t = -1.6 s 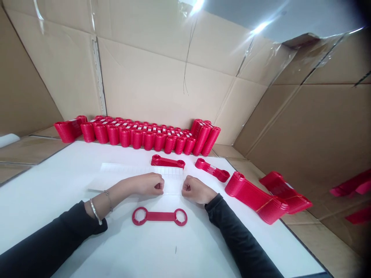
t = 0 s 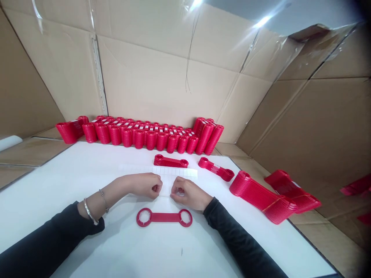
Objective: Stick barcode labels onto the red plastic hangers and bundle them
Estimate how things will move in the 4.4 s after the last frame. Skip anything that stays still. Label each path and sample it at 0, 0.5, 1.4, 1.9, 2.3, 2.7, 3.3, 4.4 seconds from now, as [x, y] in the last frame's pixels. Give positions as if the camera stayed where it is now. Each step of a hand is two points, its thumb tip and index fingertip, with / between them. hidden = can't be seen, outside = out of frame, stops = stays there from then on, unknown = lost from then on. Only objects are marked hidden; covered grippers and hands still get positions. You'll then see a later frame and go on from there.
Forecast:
white barcode label sheet: [152, 179] [154, 179] [158, 181] stops
left hand: [153, 194]/[153, 196] [149, 193]/[149, 194] [145, 192]/[144, 195] [139, 192]/[138, 195] [139, 191]/[139, 194] [133, 192]/[132, 195] [133, 189]/[131, 193] [123, 190]/[123, 193]
right hand: [173, 196]/[173, 197] [177, 193]/[178, 195] [175, 193]/[175, 196] [172, 193]/[173, 196] [161, 192]/[162, 194] [161, 193]/[161, 195] [153, 191]/[154, 193] [141, 192]/[142, 195]

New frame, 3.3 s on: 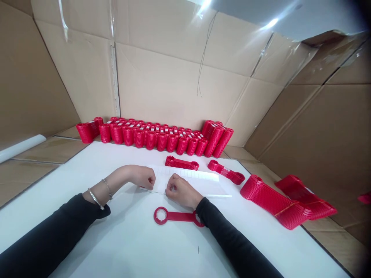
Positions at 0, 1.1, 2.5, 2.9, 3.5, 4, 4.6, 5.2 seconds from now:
white barcode label sheet: [171, 181] [173, 182] [188, 181] [96, 201] [114, 208] [103, 210] stops
pair of red plastic hangers: [180, 217] [180, 217] [180, 217] [178, 216] [225, 200] [186, 178] [190, 173] [183, 180]
left hand: [149, 188]/[147, 191] [141, 189]/[140, 192] [171, 181]/[179, 174] [111, 177]/[121, 171] [147, 210]/[158, 211] [184, 168]/[182, 168] [167, 178]/[166, 179] [175, 183]/[172, 188]
right hand: [168, 191]/[169, 193] [158, 191]/[158, 194] [217, 182]/[212, 179] [185, 222]/[182, 218] [230, 205]/[231, 203] [190, 184]/[191, 183] [197, 180]/[195, 184] [189, 189]/[186, 190]

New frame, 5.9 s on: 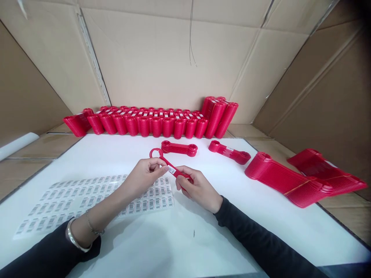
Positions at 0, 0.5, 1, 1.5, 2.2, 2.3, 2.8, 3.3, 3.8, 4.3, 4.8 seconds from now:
white barcode label sheet: [99, 200] [99, 200] [99, 200] [99, 200] [96, 200] [96, 201] [100, 198] [122, 182] stops
pair of red plastic hangers: [172, 169] [171, 170] [172, 167] [173, 177] [173, 178] [174, 179] [173, 178] [173, 177] [172, 176] stops
small barcode sticker: hidden hidden hidden hidden hidden [155, 176] [158, 175] [169, 167] [174, 169] stops
left hand: [171, 166]/[168, 174] [173, 170]/[165, 174] [151, 153]/[155, 150] [158, 174]/[159, 177] [159, 174]/[160, 175] [159, 175]/[160, 175] [160, 173]/[160, 179] [170, 166]/[167, 174] [171, 164]/[170, 172] [173, 165]/[170, 172] [175, 170]/[167, 165]
right hand: [177, 178]/[171, 178] [173, 173]/[167, 176] [177, 168]/[172, 171] [176, 180]/[175, 178] [177, 182]/[174, 181] [177, 183]/[174, 181] [176, 182]/[174, 180] [175, 181]/[176, 179] [173, 182]/[173, 177] stops

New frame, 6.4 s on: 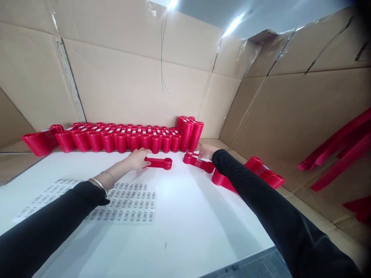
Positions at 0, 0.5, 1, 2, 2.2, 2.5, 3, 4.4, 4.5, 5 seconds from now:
white barcode label sheet: [96, 201] [96, 201] [96, 201] [96, 201] [96, 201] [96, 201] [96, 201] [73, 228] [73, 228] [78, 222]
small stack of red plastic hangers: [157, 163] [155, 161] [153, 161] [147, 169] [145, 177] [146, 183] [149, 175] [148, 180] stops
left hand: [150, 161]/[152, 155] [146, 165]/[146, 164] [143, 169]/[148, 162] [140, 157]/[140, 160] [138, 160]/[138, 162] [139, 164]/[136, 171] [131, 158]/[135, 159] [139, 188]/[141, 190] [139, 188]/[141, 191] [143, 181]/[141, 187]
right hand: [200, 157]/[198, 156] [198, 162]/[196, 159] [160, 164]/[158, 158] [156, 173]/[154, 176] [157, 187]/[154, 184] [157, 196]/[148, 191] [157, 183]/[154, 185] [149, 188]/[148, 188] [149, 188]/[148, 188] [147, 190]/[146, 189]

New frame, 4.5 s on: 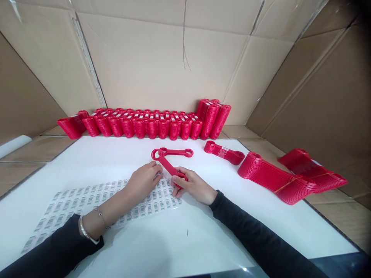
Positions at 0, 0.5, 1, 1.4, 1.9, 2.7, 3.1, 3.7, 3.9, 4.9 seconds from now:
white barcode label sheet: [103, 205] [106, 204] [106, 204] [106, 204] [106, 204] [106, 204] [105, 200] [113, 193] stops
small stack of red plastic hangers: [169, 167] [168, 167] [165, 170] [164, 171] [164, 169] [166, 177] [166, 178] [166, 178] [164, 179] [163, 181]
left hand: [159, 174]/[161, 177] [164, 168]/[161, 174] [165, 168]/[162, 175] [168, 171]/[161, 173] [149, 155]/[152, 152] [157, 176]/[159, 176] [156, 177]/[157, 176] [162, 171]/[158, 177] [165, 169]/[161, 176] [163, 164]/[153, 158]
right hand: [170, 176]/[169, 175] [168, 178]/[167, 176] [167, 181]/[164, 179] [166, 181]/[162, 177] [167, 181]/[163, 177] [179, 182]/[167, 174] [180, 183]/[167, 178] [181, 183]/[168, 178] [180, 184]/[167, 178] [177, 185]/[162, 176]

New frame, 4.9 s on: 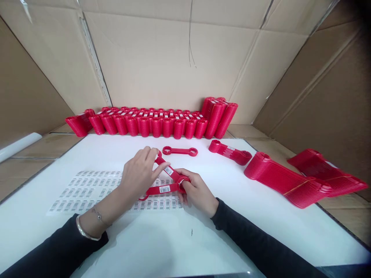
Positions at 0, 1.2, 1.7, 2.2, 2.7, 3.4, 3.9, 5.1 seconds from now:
small stack of red plastic hangers: [167, 179] [168, 183] [168, 183] [167, 184] [167, 185] [167, 182] [165, 188] [167, 187]
small barcode sticker: hidden hidden [161, 173] [169, 171] [169, 171] hidden hidden hidden
left hand: [167, 162]/[158, 156] [157, 172]/[160, 174] [157, 173]/[155, 179] [168, 168]/[163, 174] [168, 169]/[165, 176] [148, 156]/[151, 154] [152, 171]/[154, 175] [160, 170]/[157, 175]

